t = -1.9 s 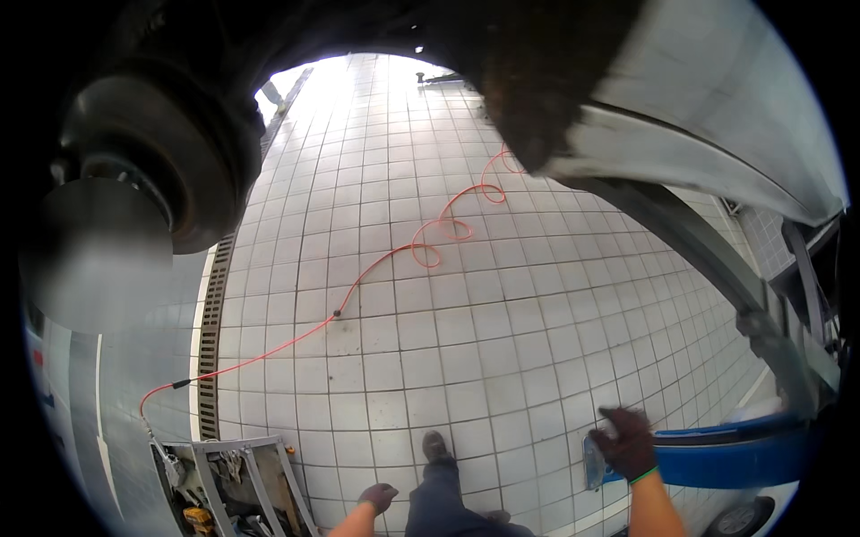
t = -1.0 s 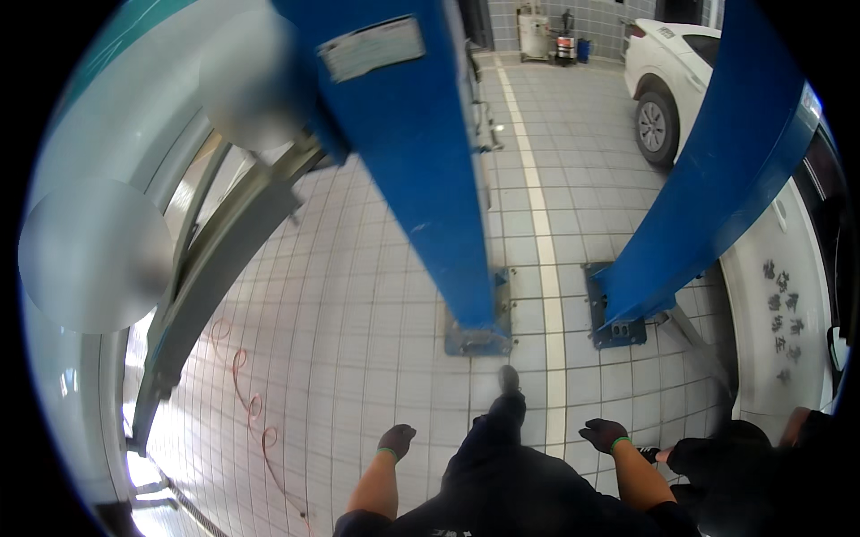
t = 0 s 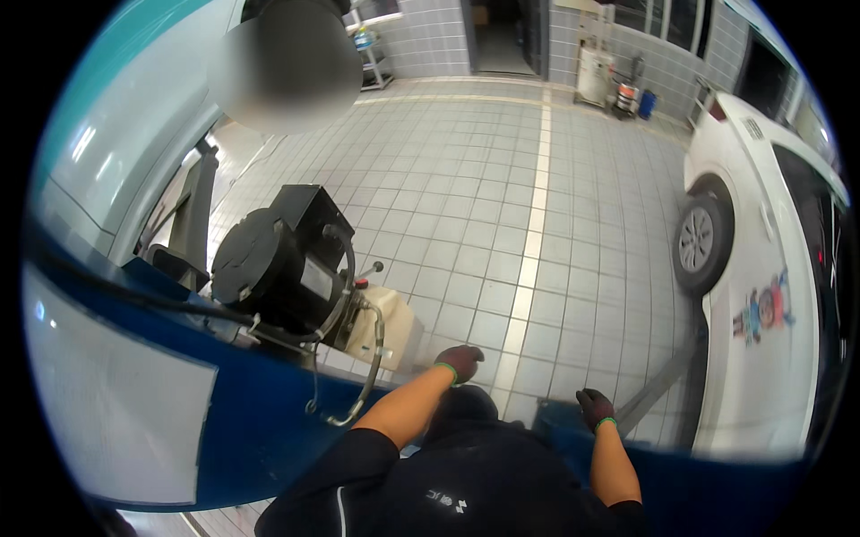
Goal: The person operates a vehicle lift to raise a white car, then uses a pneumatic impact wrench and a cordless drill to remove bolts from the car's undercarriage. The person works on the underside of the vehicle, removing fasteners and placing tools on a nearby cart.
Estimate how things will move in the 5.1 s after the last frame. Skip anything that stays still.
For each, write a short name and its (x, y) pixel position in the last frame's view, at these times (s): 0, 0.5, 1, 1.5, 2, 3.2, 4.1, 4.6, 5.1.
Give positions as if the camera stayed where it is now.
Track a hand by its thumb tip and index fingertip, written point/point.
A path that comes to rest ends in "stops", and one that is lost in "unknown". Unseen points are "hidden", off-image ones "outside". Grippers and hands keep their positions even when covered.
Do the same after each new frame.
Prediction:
left hand: (475, 362)/(481, 357) (473, 242)/(476, 238) (362, 165)/(347, 150) (304, 179)/(291, 168) (304, 182)/(294, 167) (307, 182)/(290, 176) stops
right hand: (582, 393)/(587, 392) (596, 329)/(599, 337) (565, 217)/(570, 221) (488, 158)/(490, 161) (458, 177)/(465, 177) (424, 169)/(426, 172) stops

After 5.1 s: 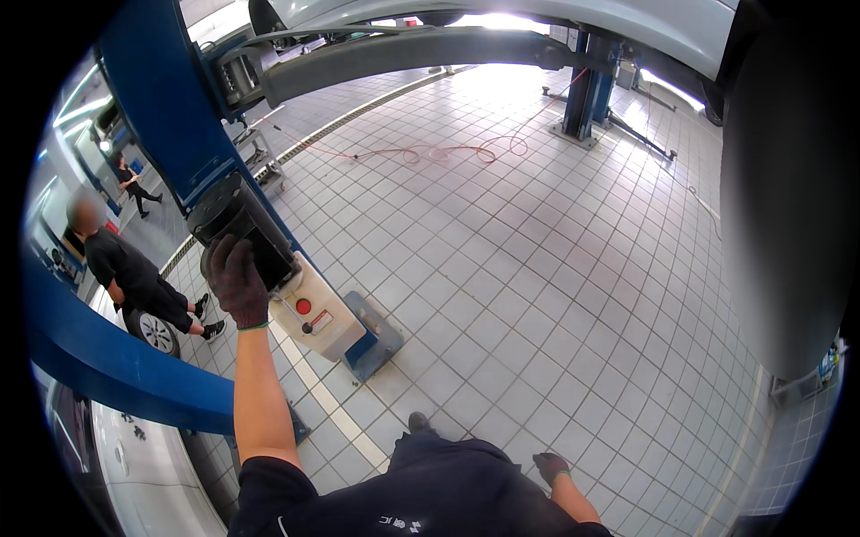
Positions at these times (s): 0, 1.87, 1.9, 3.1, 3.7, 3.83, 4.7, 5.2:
right hand: (534, 455)/(540, 456) (533, 455)/(540, 455) (534, 455)/(540, 455) (532, 459)/(537, 459) (537, 456)/(542, 456) (536, 456)/(541, 456) (532, 452)/(538, 453) (499, 425)/(505, 428)

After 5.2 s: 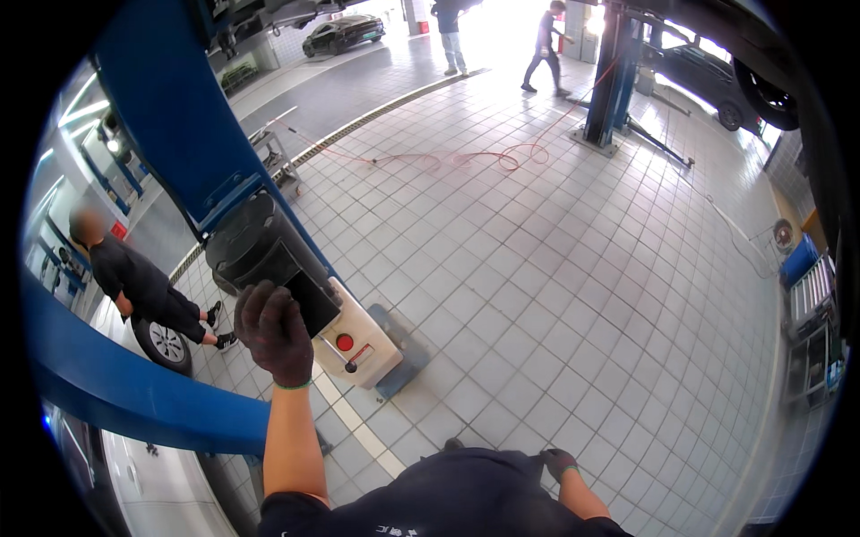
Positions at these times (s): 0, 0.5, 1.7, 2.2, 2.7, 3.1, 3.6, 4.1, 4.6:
left hand: (290, 302)/(287, 293) (293, 290)/(291, 280) (278, 301)/(242, 305) (429, 199)/(416, 191) (399, 141)/(394, 138) (367, 189)/(360, 198) (358, 225)/(361, 229) (274, 161)/(271, 169) (293, 177)/(293, 183)
right hand: (544, 453)/(547, 454) (544, 402)/(549, 404) (584, 324)/(587, 325) (568, 303)/(574, 306) (514, 226)/(521, 235) (477, 201)/(484, 208) (416, 126)/(419, 128) (366, 143)/(372, 147) (322, 111)/(326, 114)

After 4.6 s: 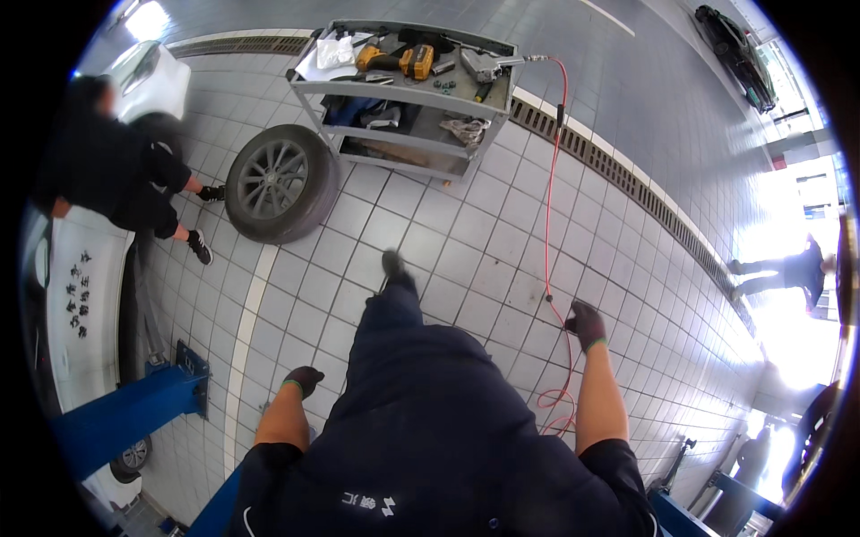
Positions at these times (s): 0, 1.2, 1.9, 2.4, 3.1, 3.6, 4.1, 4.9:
silver pneumatic impact wrench: (484, 64) (477, 76) (600, 99) (611, 140) (621, 225) (588, 244) (600, 244) (649, 402)
deep chrome socket: hidden hidden hidden (483, 56) (653, 91) (701, 170) (713, 215) (737, 407)
left hand: (323, 377)/(320, 373) (416, 192)/(401, 205) (490, 65)/(494, 64) (487, 61)/(484, 63) (655, 76)/(659, 81) (713, 167)/(711, 170) (748, 211)/(735, 219) (765, 389)/(754, 403)
right hand: (573, 304)/(573, 304) (499, 62)/(492, 59) (571, 105)/(573, 105) (584, 117)/(590, 121) (623, 183)/(632, 184) (610, 244)/(607, 230) (618, 247)/(632, 235) (657, 392)/(661, 383)

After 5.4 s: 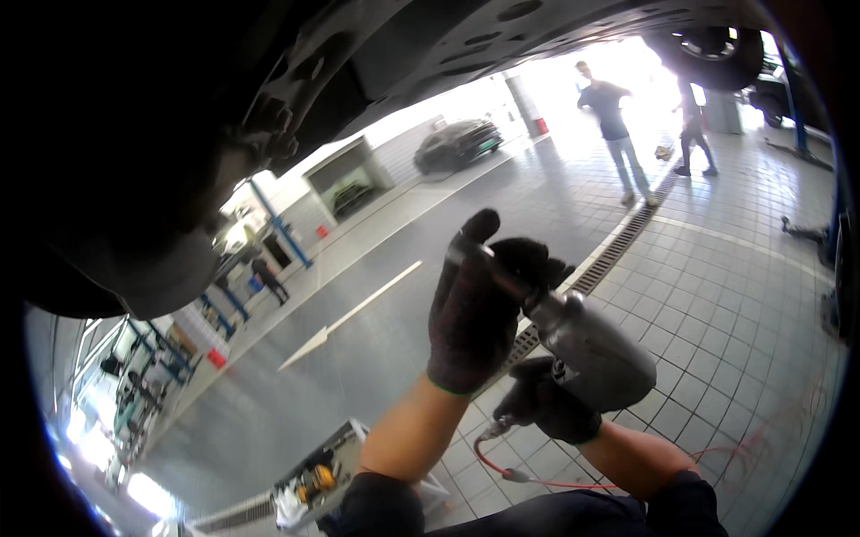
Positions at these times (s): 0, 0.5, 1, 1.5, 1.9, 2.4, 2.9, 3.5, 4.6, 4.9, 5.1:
silver pneumatic impact wrench: (597, 353) (513, 243) (481, 261) (428, 253) (444, 255) (448, 261) (493, 291) (521, 292) (500, 272) (467, 276) (495, 271)
deep chrome socket: (501, 274) (321, 156) (318, 168) (303, 165) (323, 183) (350, 205) (378, 229) (424, 212) (313, 138) (291, 151) (296, 133)
left hand: (454, 265)/(492, 214) (376, 154)/(368, 130) (367, 179)/(375, 162) (349, 177)/(346, 162) (283, 141)/(305, 121) (270, 145)/(302, 135) (331, 211)/(341, 196) (293, 247)/(308, 239) (359, 151)/(368, 108) (361, 141)/(366, 134) (361, 136)/(351, 140)
right hand: (540, 387)/(511, 368) (477, 300)/(434, 319) (464, 297)/(415, 321) (436, 288)/(406, 312) (443, 292)/(414, 322) (435, 302)/(393, 323) (478, 326)/(422, 340) (505, 338)/(478, 366) (470, 297)/(415, 331) (492, 314)/(448, 354) (464, 308)/(400, 333)

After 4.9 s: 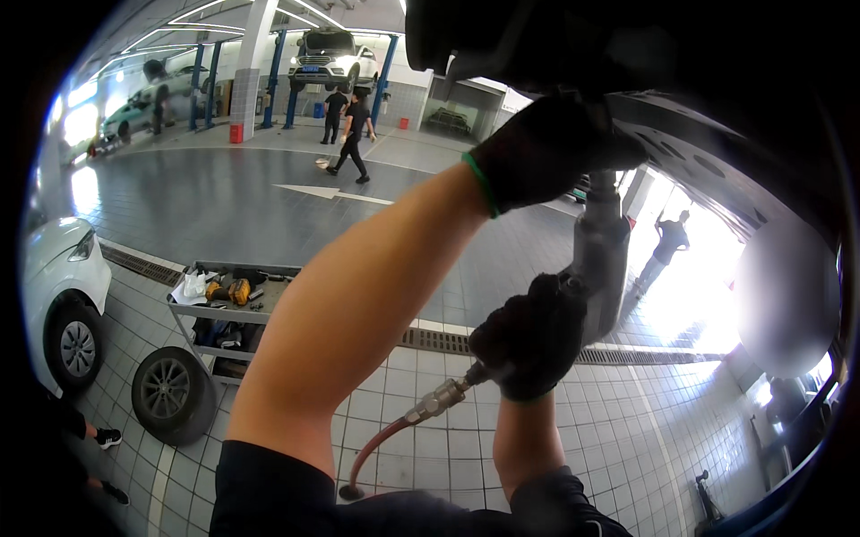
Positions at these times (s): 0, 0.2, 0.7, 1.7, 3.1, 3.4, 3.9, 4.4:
silver pneumatic impact wrench: (598, 268) (609, 281) (605, 277) (605, 334) (631, 246) (631, 255) (589, 334) (447, 377)
deep chrome socket: (598, 124) (603, 116) (603, 150) (598, 222) hidden hidden (576, 246) (390, 332)
left hand: (633, 169)/(629, 162) (624, 158)/(617, 153) (618, 127)/(627, 112) (579, 173)/(606, 160) (630, 124)/(635, 104) (635, 124)/(640, 110) (569, 204)/(575, 200) (317, 303)/(334, 310)
right hand: (579, 298)/(557, 294) (568, 280)/(537, 258) (570, 288)/(547, 297) (570, 349)/(541, 307) (594, 254)/(583, 281) (605, 264)/(580, 251) (562, 344)/(536, 320) (421, 398)/(404, 388)

